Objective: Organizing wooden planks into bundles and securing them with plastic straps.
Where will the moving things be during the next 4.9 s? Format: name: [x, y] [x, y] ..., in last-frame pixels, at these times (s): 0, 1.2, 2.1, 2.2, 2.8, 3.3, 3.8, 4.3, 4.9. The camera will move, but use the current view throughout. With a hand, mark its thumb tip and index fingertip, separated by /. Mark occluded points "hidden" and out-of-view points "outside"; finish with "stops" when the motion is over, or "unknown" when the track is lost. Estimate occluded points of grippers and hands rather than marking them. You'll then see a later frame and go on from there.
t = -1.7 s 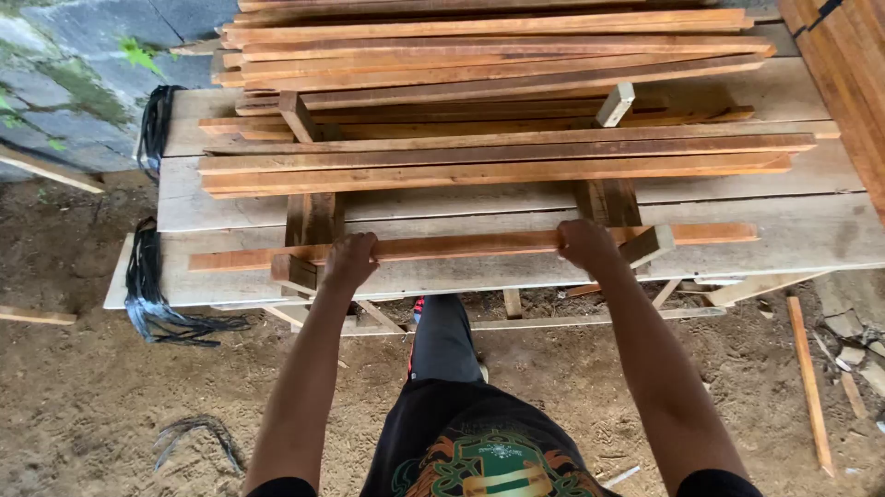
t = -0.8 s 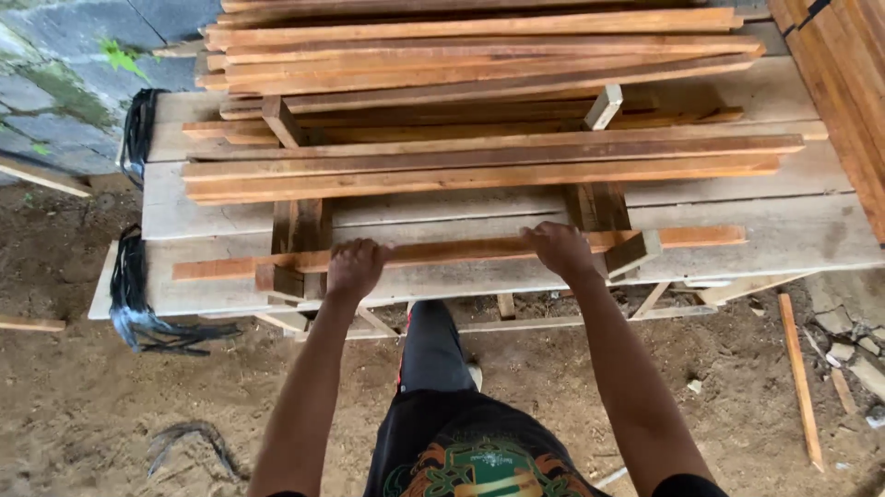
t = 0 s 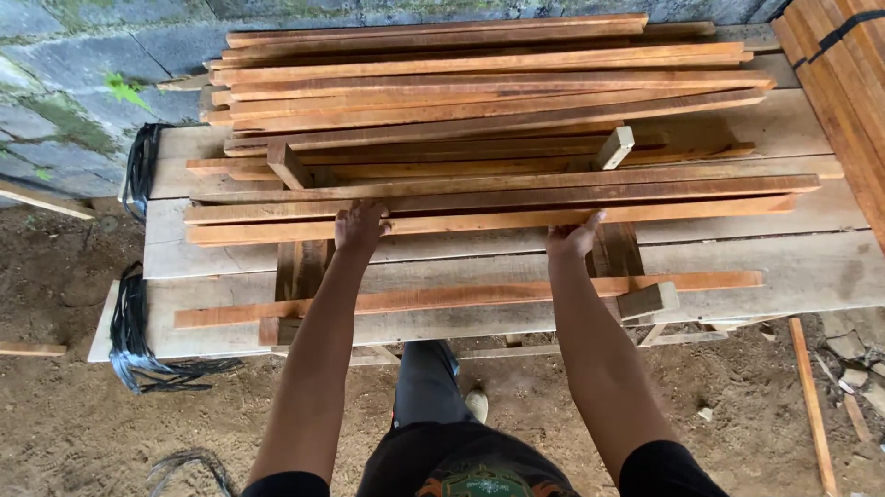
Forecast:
pair of light orange wooden planks: [491, 221] [496, 231] [485, 229] [486, 230] [488, 249] [483, 245] [483, 263] [492, 273] [481, 269]
left hand: [385, 229]/[383, 215] [382, 244]/[385, 224] [376, 247]/[381, 219] [378, 250]/[381, 223] [383, 248]/[375, 237] [374, 240]/[368, 247] [371, 261]/[367, 270] [419, 277]/[413, 273] [344, 268]/[335, 273]
right hand: [605, 215]/[583, 209] [605, 222]/[580, 217] [533, 239]/[541, 213] [534, 241]/[543, 216] [533, 241]/[544, 233] [528, 240]/[539, 234] [535, 247]/[542, 259] [478, 269]/[487, 273] [550, 264]/[555, 260]

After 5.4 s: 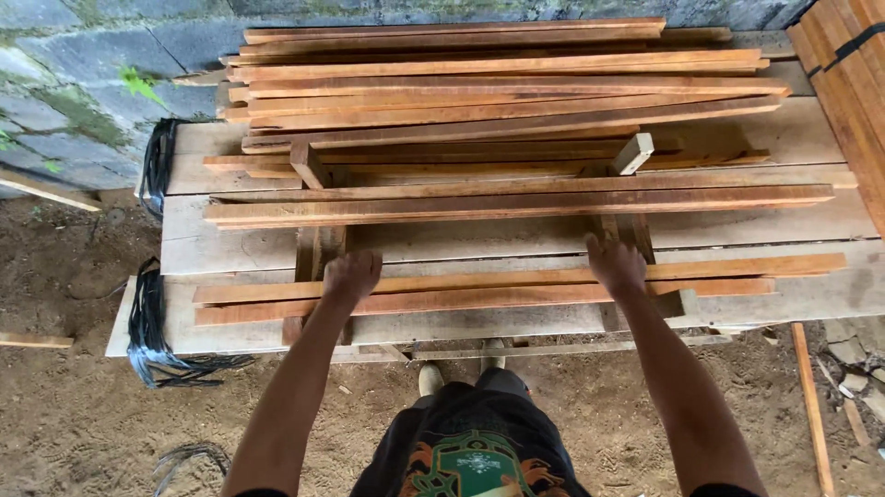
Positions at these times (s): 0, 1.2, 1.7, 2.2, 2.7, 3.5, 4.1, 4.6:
pair of brown wooden planks: [517, 206] [520, 202] [523, 221] [517, 227] [513, 242] [514, 264] stops
left hand: [381, 258]/[368, 272] [406, 205]/[391, 197] [397, 232]/[399, 218] [392, 244]/[396, 218] [402, 255]/[392, 247] [378, 260]/[371, 267] [380, 232]/[374, 242] [402, 192]/[397, 195]
right hand: [583, 239]/[595, 266] [610, 184]/[590, 204] [613, 212]/[601, 223] [548, 231]/[558, 211] [543, 250]/[563, 234] [554, 256]/[568, 258] [559, 212]/[558, 232] [595, 174]/[575, 185]

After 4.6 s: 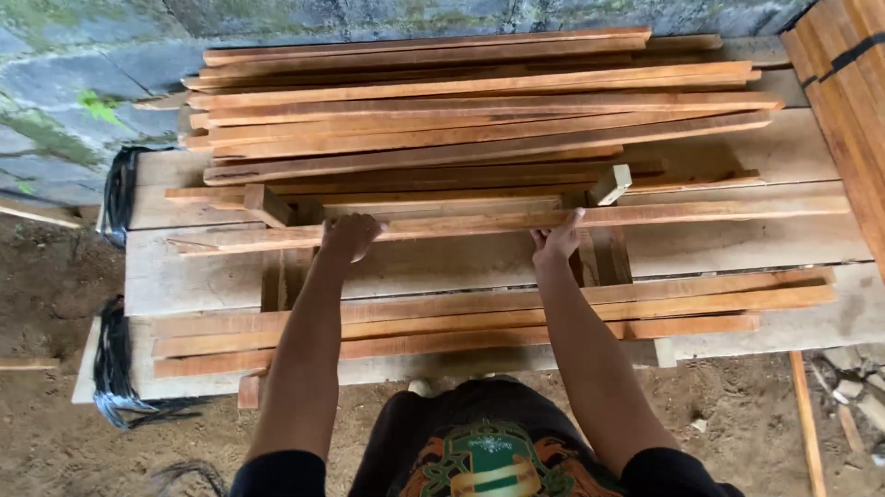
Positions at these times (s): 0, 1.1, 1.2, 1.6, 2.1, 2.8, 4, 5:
pair of tan wooden planks: [507, 221] [506, 246] [502, 253] [502, 270] [500, 294] [481, 303] [456, 290] [316, 314]
left hand: [381, 227]/[377, 228] [382, 257]/[370, 246] [381, 268]/[370, 258] [373, 271]/[359, 264] [364, 285]/[357, 290] [380, 311]/[367, 283] [405, 323]/[382, 286] [188, 313]/[175, 282]
right hand: [583, 207]/[563, 214] [513, 251]/[531, 228] [514, 259]/[532, 236] [519, 261]/[537, 253] [527, 280]/[544, 277] [537, 294]/[551, 271] [511, 281]/[548, 250] [288, 306]/[309, 274]

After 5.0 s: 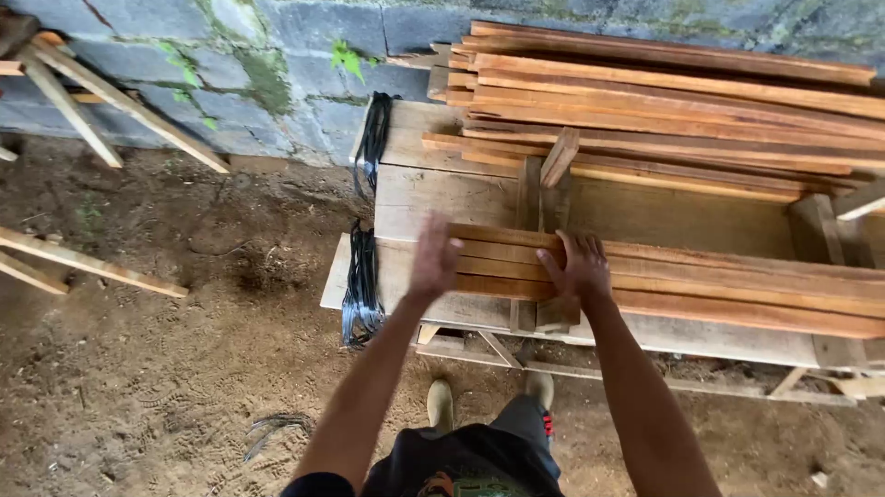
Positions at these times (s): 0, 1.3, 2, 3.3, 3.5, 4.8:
black plastic strap: hidden [352, 262] [396, 222] [474, 245] [494, 233] [521, 235]
left hand: [464, 242]/[455, 213] [359, 264]/[352, 267] [393, 238]/[394, 234] [443, 352]/[444, 336] [470, 347]/[476, 340] [535, 213]/[535, 218]
right hand: [541, 256]/[559, 232] [514, 246]/[525, 221] [416, 173]/[400, 193] [516, 189]/[517, 195] [531, 183]/[535, 194] [528, 213]/[530, 204]

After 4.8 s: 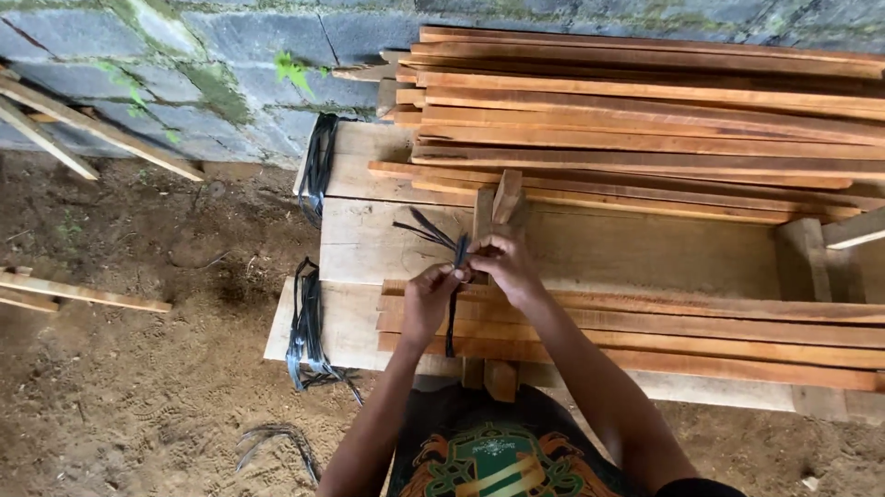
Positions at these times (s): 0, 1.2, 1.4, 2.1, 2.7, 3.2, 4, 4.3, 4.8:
left hand: [464, 271]/[467, 273] [453, 276]/[469, 296] [443, 260]/[459, 263] [457, 292]/[440, 318] [466, 287]/[473, 307] [466, 319]/[479, 328] [446, 277]/[446, 275] [437, 266]/[434, 264] [442, 262]/[440, 268]
right hand: [465, 263]/[468, 250] [478, 278]/[460, 271] [471, 291]/[458, 285] [446, 235]/[462, 251] [457, 215]/[461, 231] [431, 248]/[445, 252] [444, 235]/[446, 252] [454, 235]/[452, 254] [461, 225]/[466, 233]

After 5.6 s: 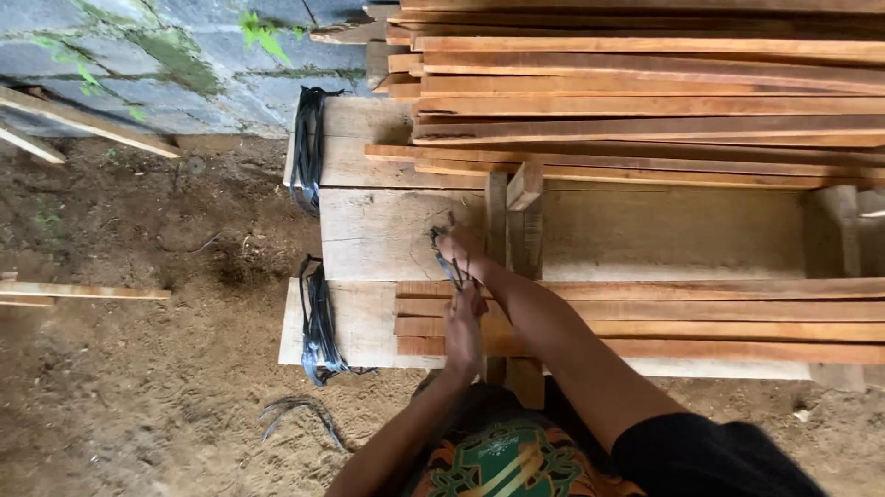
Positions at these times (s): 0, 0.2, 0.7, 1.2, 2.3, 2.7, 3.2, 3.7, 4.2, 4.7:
black plastic strap: [466, 283] [473, 292] [473, 289] [474, 301] [465, 296] [465, 295] [469, 304] [469, 295] stops
left hand: [467, 283]/[462, 296] [466, 286]/[472, 298] [454, 287]/[472, 310] [462, 281]/[472, 314] [447, 243]/[438, 270] [442, 216]/[444, 238] [457, 283]/[453, 283] [464, 257]/[467, 263] [476, 277]/[469, 268] [474, 271]/[471, 267]
right hand: [440, 240]/[449, 236] [442, 232]/[453, 225] [438, 242]/[449, 252] [447, 235]/[457, 243] [488, 223]/[499, 236] [476, 296]/[458, 277] [473, 294]/[478, 300] [501, 267]/[488, 271] [451, 233]/[444, 225] [482, 277]/[477, 258]

